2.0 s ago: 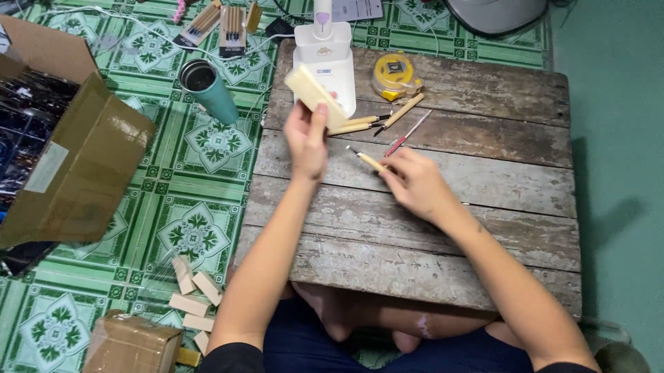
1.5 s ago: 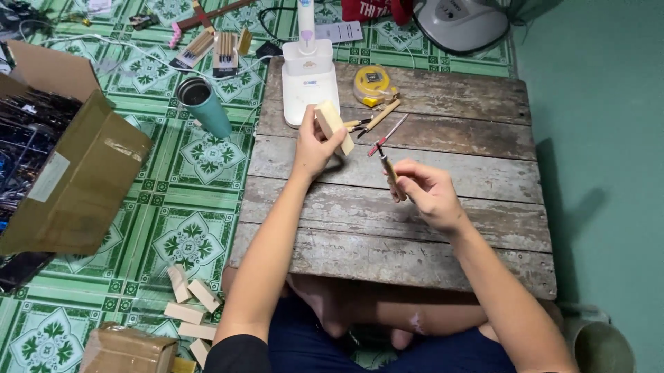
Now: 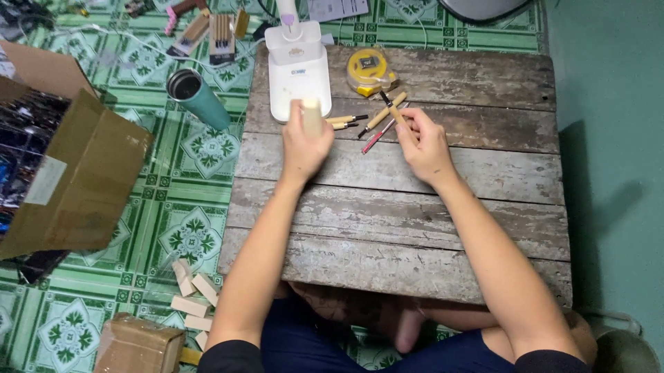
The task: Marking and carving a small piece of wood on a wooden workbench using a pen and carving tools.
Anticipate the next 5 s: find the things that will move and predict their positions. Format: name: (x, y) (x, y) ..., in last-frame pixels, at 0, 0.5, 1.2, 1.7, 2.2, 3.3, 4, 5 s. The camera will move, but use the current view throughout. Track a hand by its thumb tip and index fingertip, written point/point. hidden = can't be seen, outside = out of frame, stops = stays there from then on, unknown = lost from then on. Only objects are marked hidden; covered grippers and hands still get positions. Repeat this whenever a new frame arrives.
small pale wooden block: (311, 118) (341, 127) (338, 127) (326, 135) (341, 122) (362, 116) (351, 124) (350, 128)
wooden-handled carving tool: (398, 117) (400, 116) (403, 118) (400, 125) (398, 132) (374, 154) (367, 157) (367, 167)
left hand: (330, 124)/(313, 109) (330, 143)/(336, 119) (348, 134)/(336, 111) (346, 139)/(322, 116) (359, 132)/(331, 93) (382, 121)/(352, 92) (366, 128)/(346, 103) (370, 139)/(344, 103)
right hand: (400, 127)/(394, 117) (409, 131)/(399, 116) (410, 131)/(401, 119) (406, 141)/(398, 133) (399, 143)/(393, 144) (371, 153)/(379, 181) (371, 160)/(368, 176) (365, 168)/(367, 185)

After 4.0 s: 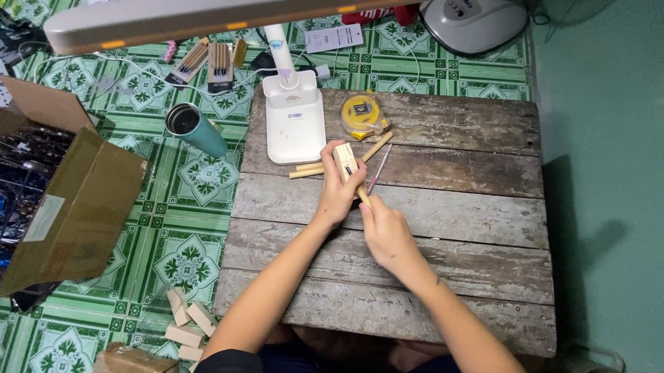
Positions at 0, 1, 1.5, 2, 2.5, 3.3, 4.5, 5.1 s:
small pale wooden block: (347, 164) (345, 168) (345, 169) (347, 170) (347, 169) (348, 166) (349, 175) (350, 185)
wooden-handled carving tool: (362, 193) (360, 204) (360, 200) (360, 199) (358, 193) (358, 192) (361, 185) (389, 178)
left hand: (361, 168)/(341, 143) (364, 180)/(340, 144) (364, 180)/(338, 146) (361, 176)/(344, 150) (362, 169)/(345, 147) (359, 168)/(341, 141) (357, 166)/(349, 149) (345, 164)/(348, 154)
right hand: (366, 202)/(363, 215) (360, 211)/(362, 225) (361, 203)/(360, 230) (356, 204)/(358, 228) (356, 198)/(361, 223) (359, 199)/(363, 224) (360, 189)/(367, 212) (392, 187)/(392, 201)

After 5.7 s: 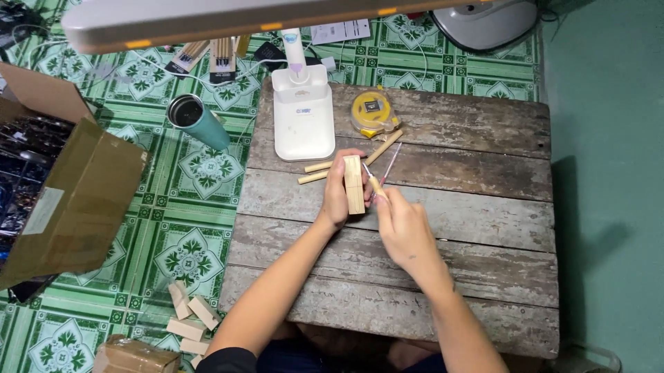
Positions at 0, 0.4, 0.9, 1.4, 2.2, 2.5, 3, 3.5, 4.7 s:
small pale wooden block: (354, 184) (355, 174) (352, 174) (354, 173) (354, 169) (354, 171) (353, 172) stops
wooden-handled carving tool: (378, 189) (369, 193) (370, 193) (368, 193) (363, 187) (366, 183) (367, 195) (366, 193) (372, 199)
left hand: (343, 159)/(361, 154) (370, 176)/(358, 150) (369, 177)/(358, 151) (369, 176)/(361, 151) (363, 164)/(364, 152) (365, 162)/(370, 157) (373, 174)/(362, 151) (370, 170)/(368, 161) (377, 179)/(370, 161)
right hand: (383, 196)/(375, 206) (371, 195)/(365, 214) (370, 195)/(368, 213) (366, 197)/(364, 216) (362, 192)/(364, 210) (363, 190)/(368, 207) (363, 200)/(367, 218) (363, 199)/(365, 217) (371, 202)/(372, 221)

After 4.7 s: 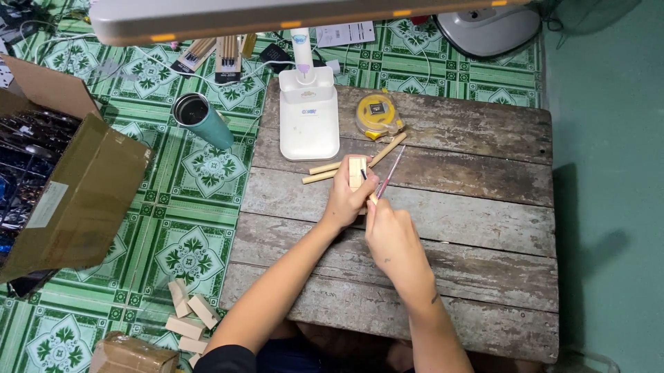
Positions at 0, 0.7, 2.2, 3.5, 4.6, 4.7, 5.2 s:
left hand: (379, 179)/(372, 162) (374, 165)/(374, 168) (380, 179)/(372, 156) (380, 177)/(370, 158) (376, 167)/(371, 159) (379, 172)/(371, 158) (381, 176)/(372, 166)

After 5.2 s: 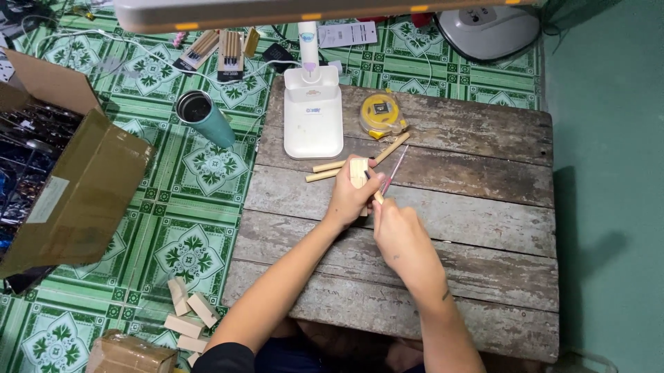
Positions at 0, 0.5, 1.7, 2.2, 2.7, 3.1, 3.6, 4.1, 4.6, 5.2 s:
small pale wooden block: (359, 176) (361, 174) (362, 174) (362, 171) (361, 171) (367, 172) (361, 185) (356, 184) (368, 182) (373, 180)
wooden-handled carving tool: (379, 197) (376, 191) (379, 193) (376, 189) (378, 190) (397, 186) (421, 181) (410, 174) (391, 192) (387, 190)
left hand: (383, 177)/(374, 167) (382, 169)/(378, 169) (381, 176)/(374, 161) (382, 168)/(375, 164) (381, 170)/(372, 165) (382, 166)/(379, 170) (365, 162)/(372, 159) (346, 159)/(370, 156) (360, 164)/(370, 146) (394, 187)/(380, 154)
right hand: (378, 203)/(383, 222) (375, 198)/(379, 219) (377, 200)/(379, 219) (374, 194)/(377, 214) (375, 191)/(378, 212) (380, 187)/(381, 209) (424, 191)/(429, 213) (411, 181)/(400, 184) (394, 198)/(388, 194) (389, 199)/(382, 210)

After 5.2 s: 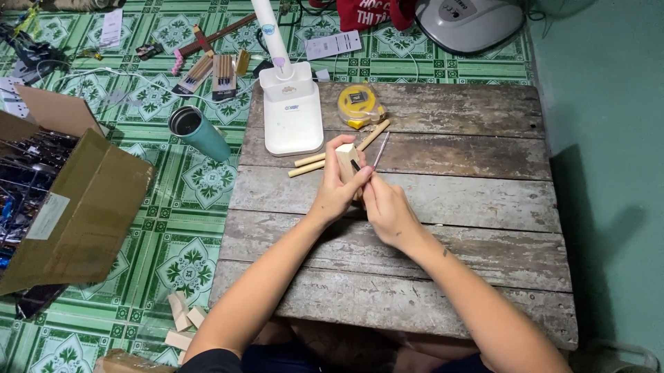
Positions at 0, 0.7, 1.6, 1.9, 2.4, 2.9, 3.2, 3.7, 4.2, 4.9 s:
left hand: (370, 170)/(353, 140) (367, 162)/(352, 140) (366, 162)/(348, 139) (366, 164)/(350, 143) (360, 158)/(352, 146) (363, 156)/(355, 147) (361, 155)/(354, 148) (358, 161)/(352, 141) (360, 159)/(355, 146) (364, 166)/(343, 136)

